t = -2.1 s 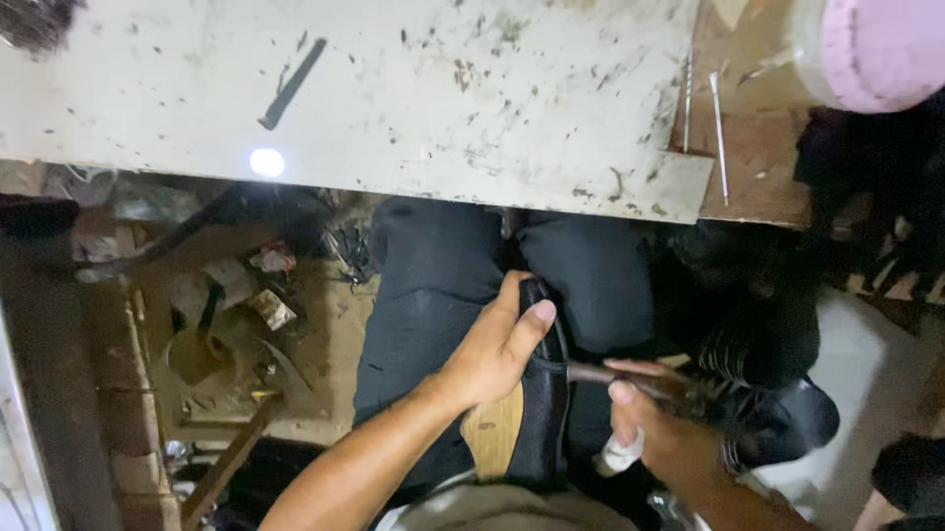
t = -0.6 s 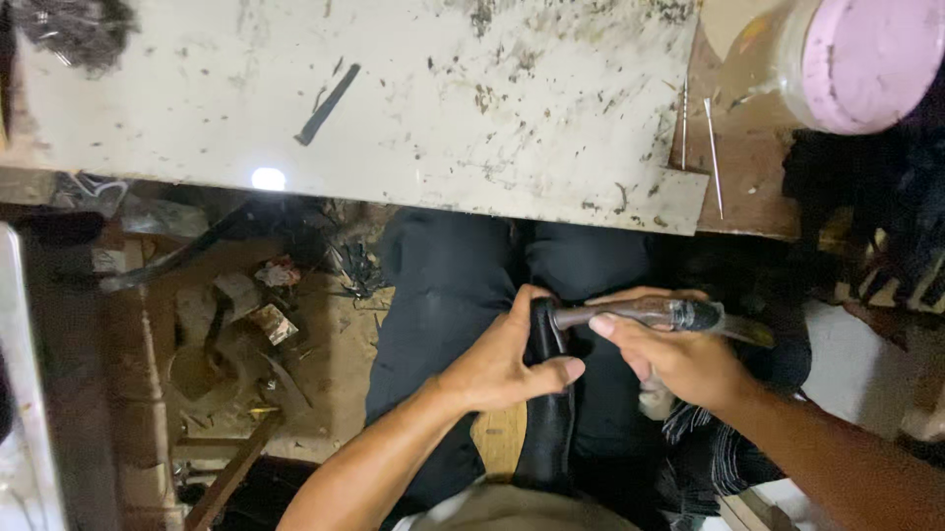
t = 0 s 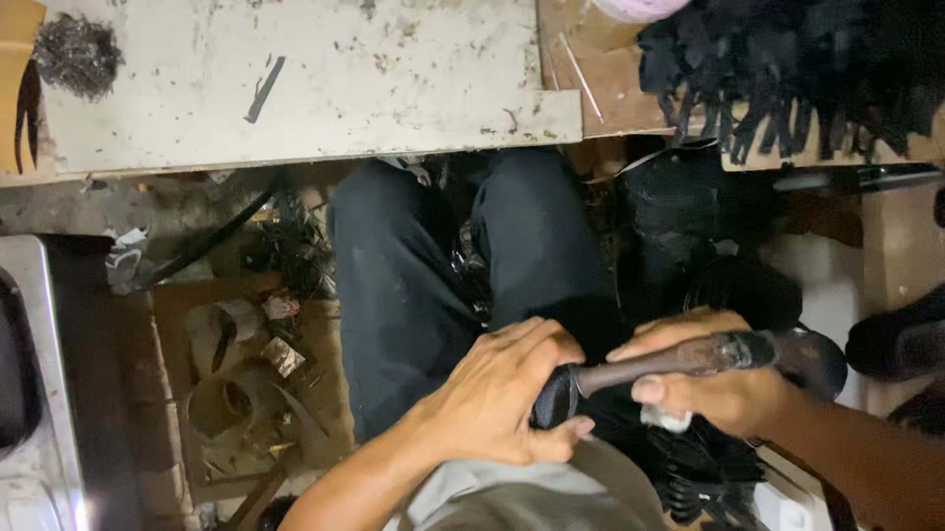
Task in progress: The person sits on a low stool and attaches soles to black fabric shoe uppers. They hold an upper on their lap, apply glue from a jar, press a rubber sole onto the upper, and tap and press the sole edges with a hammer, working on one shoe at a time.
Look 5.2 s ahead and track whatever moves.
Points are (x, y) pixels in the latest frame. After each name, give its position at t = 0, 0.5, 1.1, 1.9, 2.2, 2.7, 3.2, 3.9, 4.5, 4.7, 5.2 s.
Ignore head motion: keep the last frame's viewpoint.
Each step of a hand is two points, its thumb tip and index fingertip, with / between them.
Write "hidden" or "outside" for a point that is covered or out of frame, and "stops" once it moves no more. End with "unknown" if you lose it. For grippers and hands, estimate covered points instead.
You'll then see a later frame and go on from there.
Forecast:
black fabric shoe on a wooden last: (552, 401) (599, 424) (481, 279) (490, 283) (497, 283) (501, 292) (512, 331) (508, 352) (514, 344) (507, 338) (483, 292)
hammer with white wrapped handle: (687, 372) (689, 389) (612, 431) (577, 404) (600, 352) (575, 311) (616, 311) (599, 318) (608, 284) (603, 284) (593, 274)
left hand: (577, 432)/(568, 357) (630, 485)/(611, 335) (471, 305)/(520, 302) (491, 328)/(486, 294) (498, 334)/(483, 300) (496, 343)/(490, 307) (501, 357)/(475, 293) (500, 260)/(495, 274) (505, 259)/(500, 274) (493, 247)/(491, 265) (494, 217)/(475, 233)
right hand: (633, 388)/(612, 355) (629, 420)/(616, 345) (565, 420)/(569, 378) (543, 391)/(545, 363) (556, 346)/(555, 327) (542, 292)/(545, 284) (584, 296)/(562, 281) (563, 313)/(547, 305) (566, 290)/(552, 293) (564, 274)/(555, 285) (562, 256)/(539, 263)

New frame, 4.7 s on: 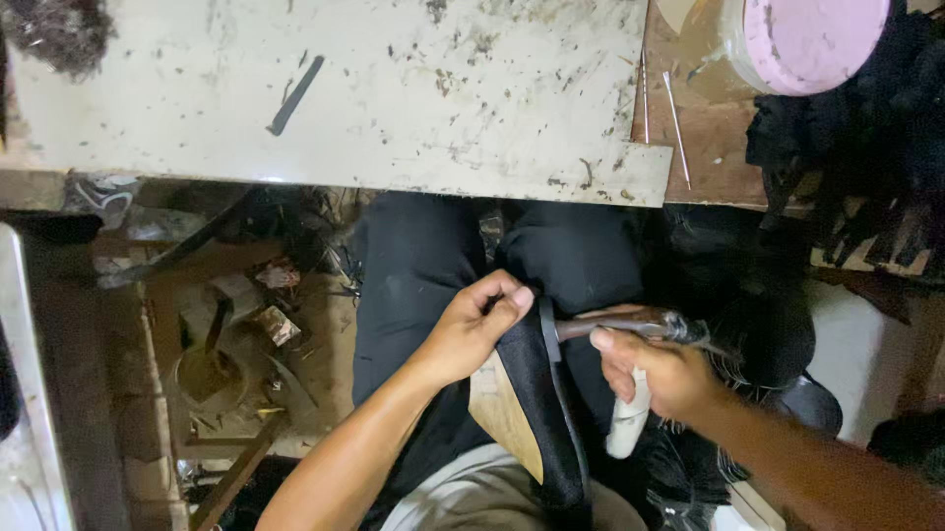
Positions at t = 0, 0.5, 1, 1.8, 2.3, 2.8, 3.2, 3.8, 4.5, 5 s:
black fabric shoe on a wooden last: (532, 398) (517, 356) (519, 367) (561, 521) (509, 357) (509, 347) (512, 354) (518, 348) (505, 323) (512, 271)
hammer with white wrapped handle: (642, 354) (636, 347) (652, 353) (650, 530) (659, 507) (642, 444) (643, 430) (647, 400) (572, 412) (549, 338)
left hand: (531, 294)/(524, 309) (542, 273)/(515, 281) (542, 303)/(521, 307) (524, 509)/(511, 470) (483, 373)/(523, 365) (495, 372)/(507, 339) (498, 379)/(511, 349) (505, 382)/(518, 347) (443, 360)/(427, 290) (438, 274)/(423, 243)
right hand: (602, 334)/(588, 340) (606, 321)/(577, 318) (624, 336)/(589, 325) outside/(588, 429) (596, 486)/(590, 427) (592, 440)/(580, 413) (594, 426)/(581, 409) (596, 395)/(585, 380) (566, 435)/(569, 379) (531, 375)/(545, 351)

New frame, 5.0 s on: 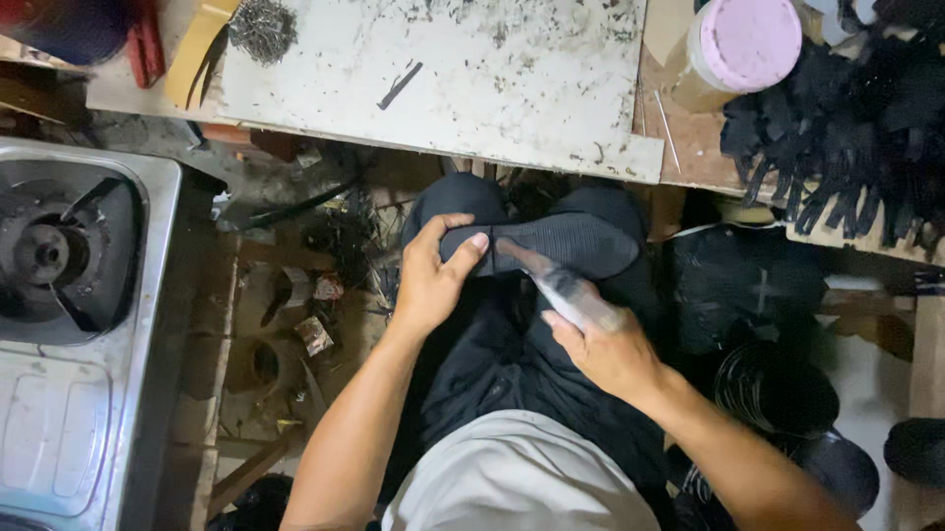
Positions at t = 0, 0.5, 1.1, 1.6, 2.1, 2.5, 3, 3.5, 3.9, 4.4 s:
black fabric shoe on a wooden last: (540, 246) (541, 246) (539, 253) (537, 252) (540, 240) (534, 233) (534, 220) (532, 230) (544, 235) (548, 243)
hammer with white wrapped handle: (570, 301) (598, 295) (762, 428) (653, 318) (719, 410) (678, 338) (643, 270) (644, 283) (540, 300) (550, 280)
left hand: (481, 242)/(469, 223) (482, 238)/(470, 222) (478, 243)/(467, 229) (481, 253)/(466, 219) (492, 275)/(470, 208) (489, 263)/(474, 204) (490, 230)/(475, 192) (493, 260)/(466, 195) (492, 272)/(466, 206) (500, 292)/(464, 227)
right hand: (554, 331)/(566, 315) (591, 329)/(605, 321) (667, 377)/(671, 346) (632, 337)/(643, 327) (616, 356)/(620, 324) (648, 348)/(660, 325) (616, 291)/(633, 286) (624, 313)/(636, 299) (533, 344)/(544, 322) (548, 321)/(555, 296)

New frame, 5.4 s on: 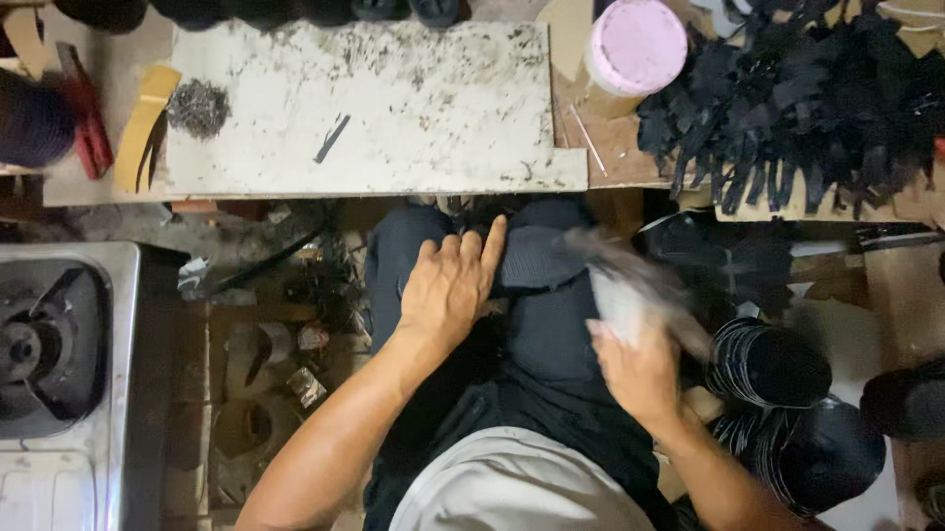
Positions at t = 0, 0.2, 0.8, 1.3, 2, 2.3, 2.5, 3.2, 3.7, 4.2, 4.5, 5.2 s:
black fabric shoe on a wooden last: (499, 258) (493, 256) (453, 319) (474, 303) (481, 382) (483, 380) (481, 377) (492, 377) (554, 343) (550, 343) (547, 327) (505, 310)
hammer with white wrapped handle: (620, 302) (640, 257) (518, 136) (528, 158) stops
left hand: (480, 280)/(496, 216) (477, 317)/(468, 216) (461, 349)/(442, 284) (432, 302)/(426, 249) (430, 280)/(468, 276) (432, 279)/(472, 276) (430, 278)/(469, 276) (446, 278)/(476, 291) (488, 330)/(479, 269) (505, 351)/(475, 269) (509, 351)/(484, 271) (487, 313)/(458, 261)
right hand: (618, 338)/(627, 318) (624, 291)/(633, 278) (536, 174)/(530, 131) (498, 392)/(513, 308) (517, 360)/(511, 348) (526, 377)/(518, 366) (542, 408)/(528, 392) (547, 419)/(538, 377) (604, 384)/(566, 329) (601, 380)/(566, 330) (586, 367)/(571, 313) (543, 306)/(525, 282)

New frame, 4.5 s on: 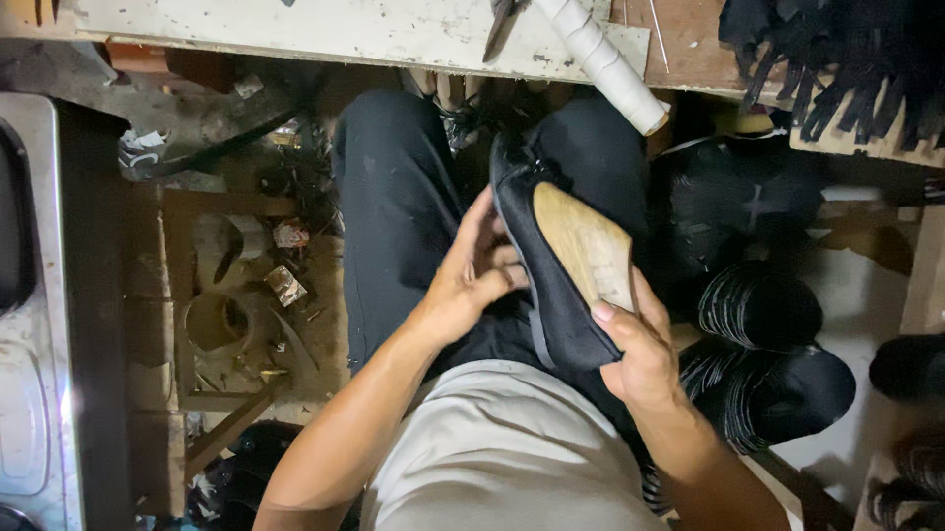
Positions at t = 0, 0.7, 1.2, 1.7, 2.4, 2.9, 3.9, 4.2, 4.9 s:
black fabric shoe on a wooden last: (564, 258) (518, 234) (536, 270) (531, 279) (531, 287) (538, 295) (538, 296) (495, 258) (531, 269)
left hand: (517, 280)/(496, 183) (498, 236)/(467, 167) (523, 256)/(505, 188) (529, 271)/(505, 203) (535, 235)/(506, 201) (546, 249)/(515, 213) (542, 249)/(512, 213) (520, 232)/(487, 170) outside
right hand: (604, 308)/(592, 244) (575, 236)/(556, 205) (581, 210)/(582, 190) (573, 220)/(571, 192) (565, 235)/(568, 188) (574, 221)/(578, 198) (572, 250)/(574, 196) (626, 204)/(639, 146) outside

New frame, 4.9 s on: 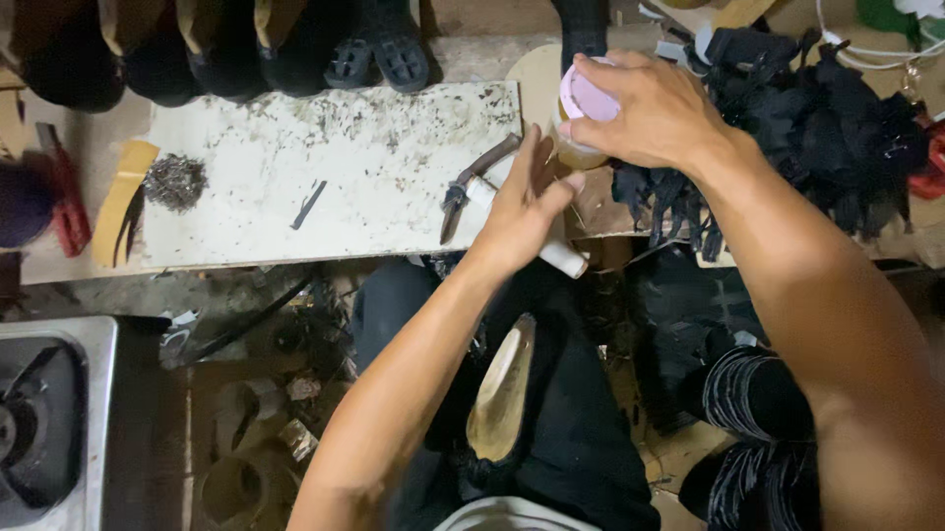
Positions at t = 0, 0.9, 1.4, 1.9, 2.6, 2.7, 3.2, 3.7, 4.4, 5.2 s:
black fabric shoe on a wooden last: (506, 395) (507, 391) (493, 376) (484, 386) (489, 412) (488, 411) (490, 405) (488, 405) (488, 399) (483, 393)
white cotton swab: (562, 190) (562, 190) (559, 172) (590, 221) (656, 134) (649, 130) (635, 124) (635, 123) (603, 227) (513, 375)
left hand: (581, 178)/(538, 123) (513, 372)/(504, 317) (466, 362)/(452, 301) (458, 362)/(442, 313) (460, 377)/(437, 347) (459, 377)/(437, 348) (458, 370)/(438, 346) (459, 369)/(438, 344) (461, 366)/(438, 338) (467, 369)/(440, 337)
right hand: (571, 134)/(583, 57) (575, 176)/(582, 167) (582, 191)/(581, 179) (591, 232)/(588, 195) (668, 131)/(663, 125) (655, 129)/(653, 123) (638, 123)/(638, 118) (642, 123)/(644, 118) (640, 221)/(623, 229) (508, 379)/(507, 360)

